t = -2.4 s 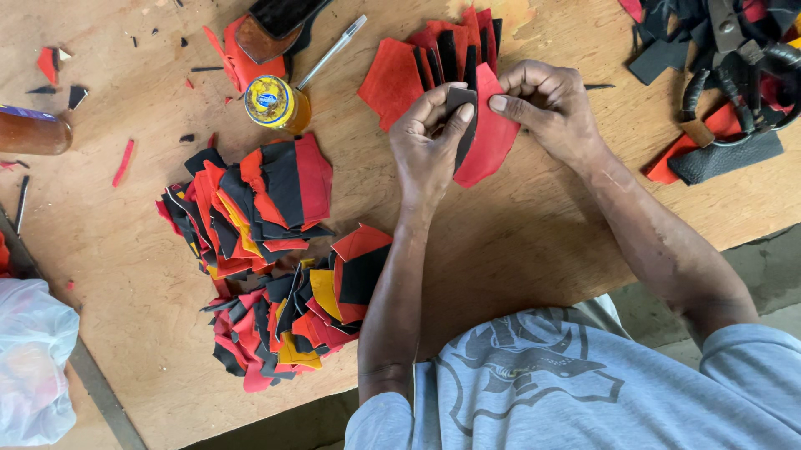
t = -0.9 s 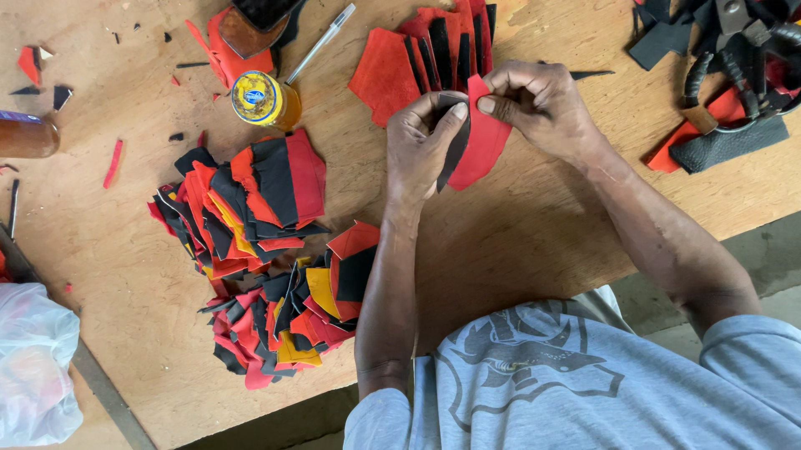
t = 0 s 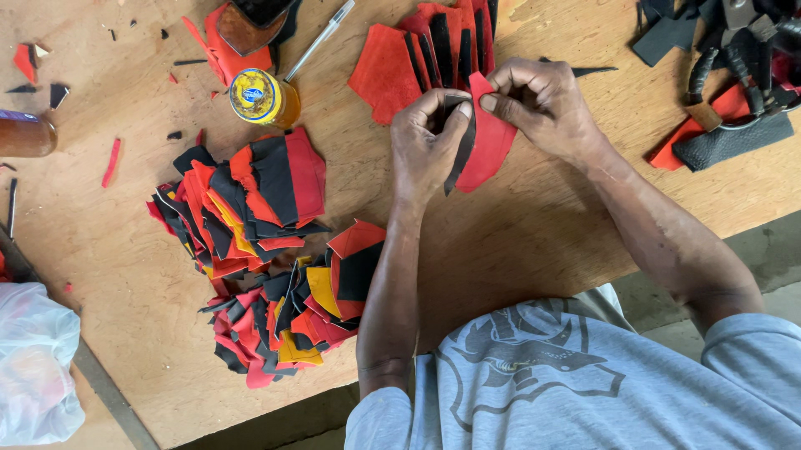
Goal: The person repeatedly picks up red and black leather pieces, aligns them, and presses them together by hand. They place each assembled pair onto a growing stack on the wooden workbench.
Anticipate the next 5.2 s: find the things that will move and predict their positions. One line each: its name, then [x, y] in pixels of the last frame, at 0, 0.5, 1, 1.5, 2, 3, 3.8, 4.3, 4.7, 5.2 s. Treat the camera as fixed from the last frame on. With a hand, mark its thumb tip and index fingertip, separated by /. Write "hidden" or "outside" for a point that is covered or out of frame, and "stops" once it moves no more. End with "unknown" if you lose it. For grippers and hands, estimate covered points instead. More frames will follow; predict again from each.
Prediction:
red leather piece: [487, 140] [489, 143] [490, 142] [490, 143] [482, 141] [496, 142] [492, 135] [489, 135] [487, 134] [493, 125]
left hand: [466, 106]/[469, 101] [464, 108]/[467, 97] [465, 106]/[468, 98] [466, 106]/[470, 100] [462, 108]/[463, 100] [473, 111]/[462, 78] [474, 120]/[469, 88] stops
right hand: [483, 101]/[492, 103] [482, 100]/[485, 98] [482, 98]/[488, 98] [482, 101]/[491, 104] [479, 112]/[483, 105] [484, 106]/[487, 104] [487, 119]/[492, 110] [483, 121]/[491, 116] [479, 120]/[490, 111] [487, 109]/[498, 107]

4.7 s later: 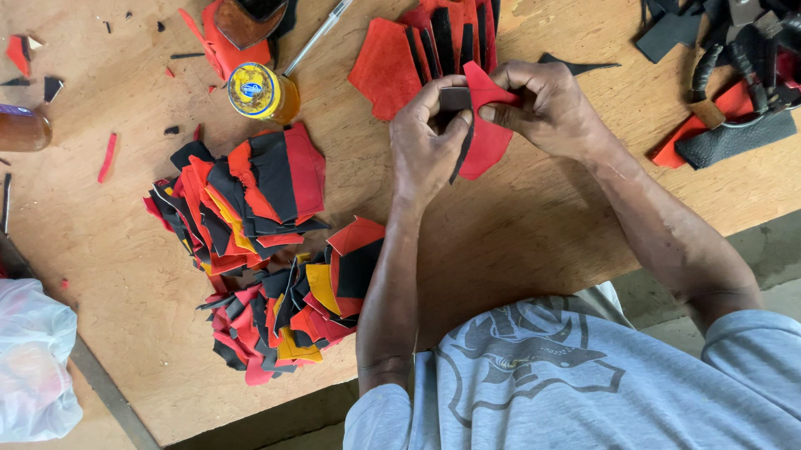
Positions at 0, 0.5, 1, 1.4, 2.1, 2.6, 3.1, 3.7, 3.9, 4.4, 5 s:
red leather piece: [489, 129] [495, 120] [488, 129] [496, 129] [502, 84] [491, 144] [517, 150] [522, 155] [521, 161] [528, 160] [525, 190]
dark pointed leather strip: [459, 126] [463, 122] [461, 121] [471, 133] [464, 100] [457, 151] [487, 152] [492, 144] [492, 147] [497, 154] [496, 169]
black leather scrap with a thin tail: [566, 65] [566, 65] [566, 65] [566, 65] [566, 65] [566, 65] [548, 109] [502, 105] [514, 121] [516, 120] [521, 169]
left hand: [470, 111]/[466, 78] [473, 104]/[468, 83] [469, 109]/[469, 97] [471, 98]/[474, 91] [477, 118]/[465, 87] [478, 167]/[457, 136] [498, 174]/[472, 126] [505, 194]/[489, 163] [504, 193]/[492, 162] [508, 199]/[497, 169] [477, 205]/[491, 167]
right hand: [481, 115]/[492, 105] [489, 104]/[501, 102] [481, 104]/[503, 108] [485, 96]/[494, 101] [489, 99]/[503, 82] [517, 137]/[517, 118] [563, 99]/[568, 90] [502, 112]/[511, 100] [495, 128]/[506, 116] [502, 132]/[506, 119] [517, 175]/[510, 163]

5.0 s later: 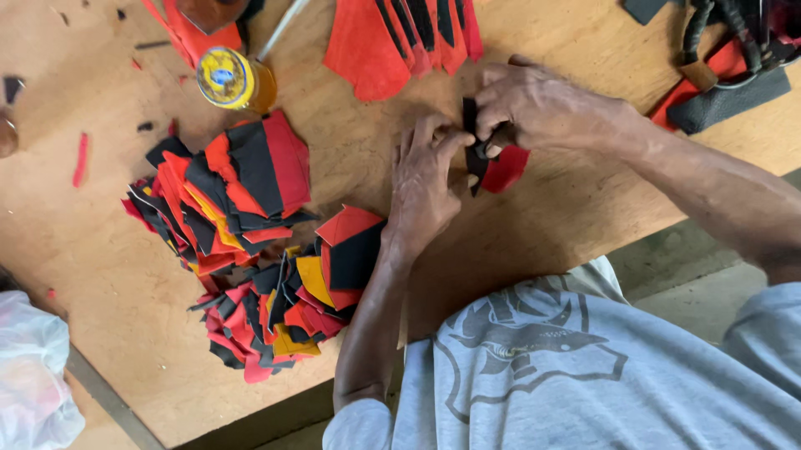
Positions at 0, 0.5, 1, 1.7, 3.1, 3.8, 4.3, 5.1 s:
red leather piece: [506, 164] [504, 164] [502, 165] [504, 160] [503, 116] [495, 91] [501, 103] [459, 88]
dark pointed leather strip: [474, 144] [474, 140] [472, 139] [473, 137] [470, 124] [456, 90] [461, 91] [449, 49]
black leather scrap with a thin tail: [492, 140] [486, 148] [480, 146] hidden [537, 22] stops
left hand: [457, 184]/[468, 141] [467, 180]/[467, 135] [460, 182]/[465, 138] [461, 164]/[464, 136] [488, 140]/[428, 71] [480, 118]/[459, 66] [481, 122]/[465, 79] [408, 97]/[397, 72]
right hand: [496, 148]/[488, 136] [494, 144]/[488, 135] [498, 141]/[493, 131] [491, 153]/[497, 138] [494, 129]/[505, 71] [487, 65]/[480, 33] [481, 74]/[483, 35] [500, 38]/outside

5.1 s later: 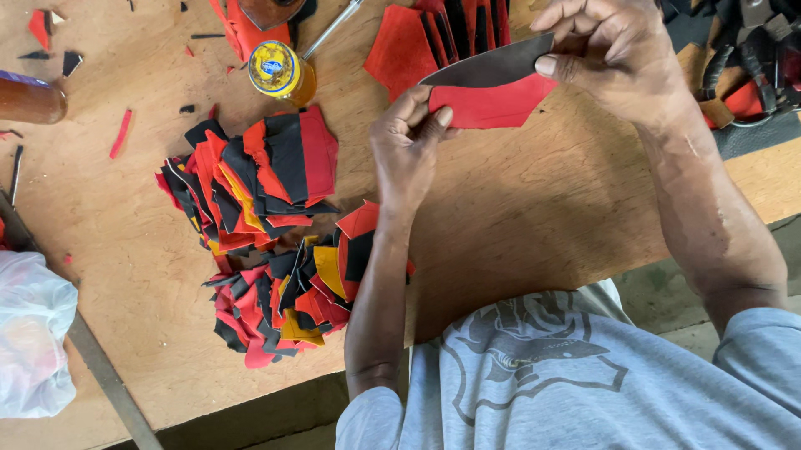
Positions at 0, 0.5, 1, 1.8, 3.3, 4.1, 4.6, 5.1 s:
red leather piece: [494, 104] [459, 132] [361, 132] [282, 145] [313, 162] stops
dark pointed leather strip: [491, 67] [462, 98] [337, 123] [267, 164] [286, 170] stops
red leather piece: hidden hidden hidden [491, 27] [491, 27] [501, 30] outside [448, 76]
black tapered leather piece: hidden hidden hidden outside outside [511, 15] [487, 54] [460, 97]
left hand: [447, 107]/[440, 83] [417, 128]/[414, 108] [361, 178]/[333, 176] [351, 186]/[313, 160] [495, 65]/[462, 7] [486, 59]/[473, 15] [477, 58]/[475, 5] [413, 79]/[460, 53]
right hand: [541, 62]/[543, 27] [499, 104]/[511, 81] [400, 134]/[414, 98] [328, 158]/[292, 142] [521, 65]/[500, 2] [498, 44]/[500, 8] outside [496, 100]/[468, 86]

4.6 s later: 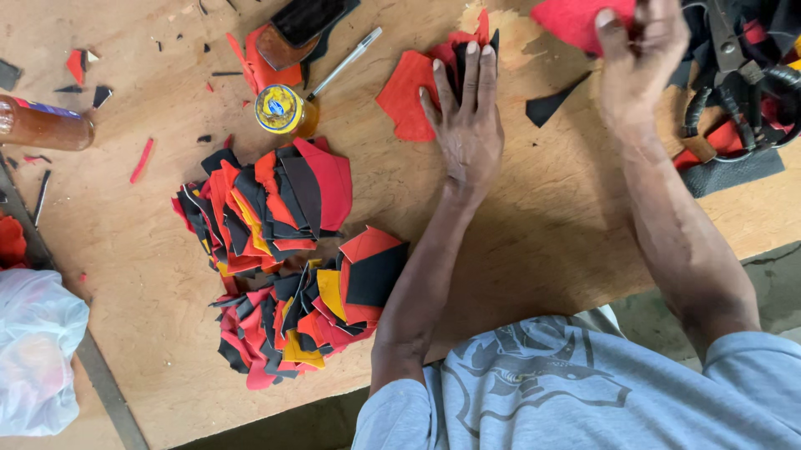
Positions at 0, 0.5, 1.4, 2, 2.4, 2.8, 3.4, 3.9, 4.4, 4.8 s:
red leather piece: [581, 21] [465, 108] [461, 113] [462, 118] [470, 141] [473, 158] stops
black tapered leather piece: [498, 90] [475, 126] [489, 175] [517, 112] [517, 118] [512, 126] [507, 132] stops
left hand: [486, 94]/[486, 50] [432, 111]/[474, 89] [430, 126]/[432, 113] [445, 132]/[437, 104] [463, 146]/[455, 120] [478, 135]/[480, 110] [480, 133]/[477, 102] stops
right hand: [605, 16]/[622, 11] [507, 129]/[483, 116] [503, 180]/[498, 171] [521, 116]/[523, 93] [522, 116]/[527, 99] [510, 126]/[509, 102] [507, 125]/[508, 106] stops

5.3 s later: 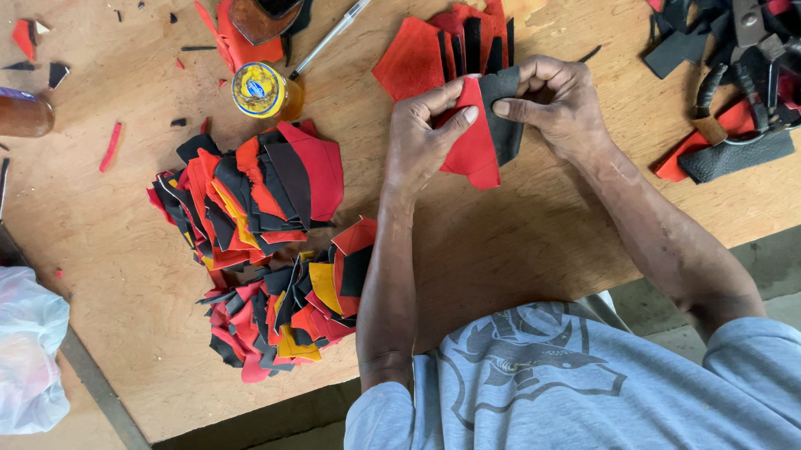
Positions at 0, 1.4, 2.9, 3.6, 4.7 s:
red leather piece: [473, 139] [477, 143] [485, 155] [477, 137] [478, 129]
black tapered leather piece: [503, 114] [507, 124] [509, 130] [511, 111] [508, 107]
left hand: [476, 112]/[470, 77] [484, 104]/[483, 92] [488, 106]/[485, 97] [483, 117]/[483, 92] [481, 110]/[477, 85]

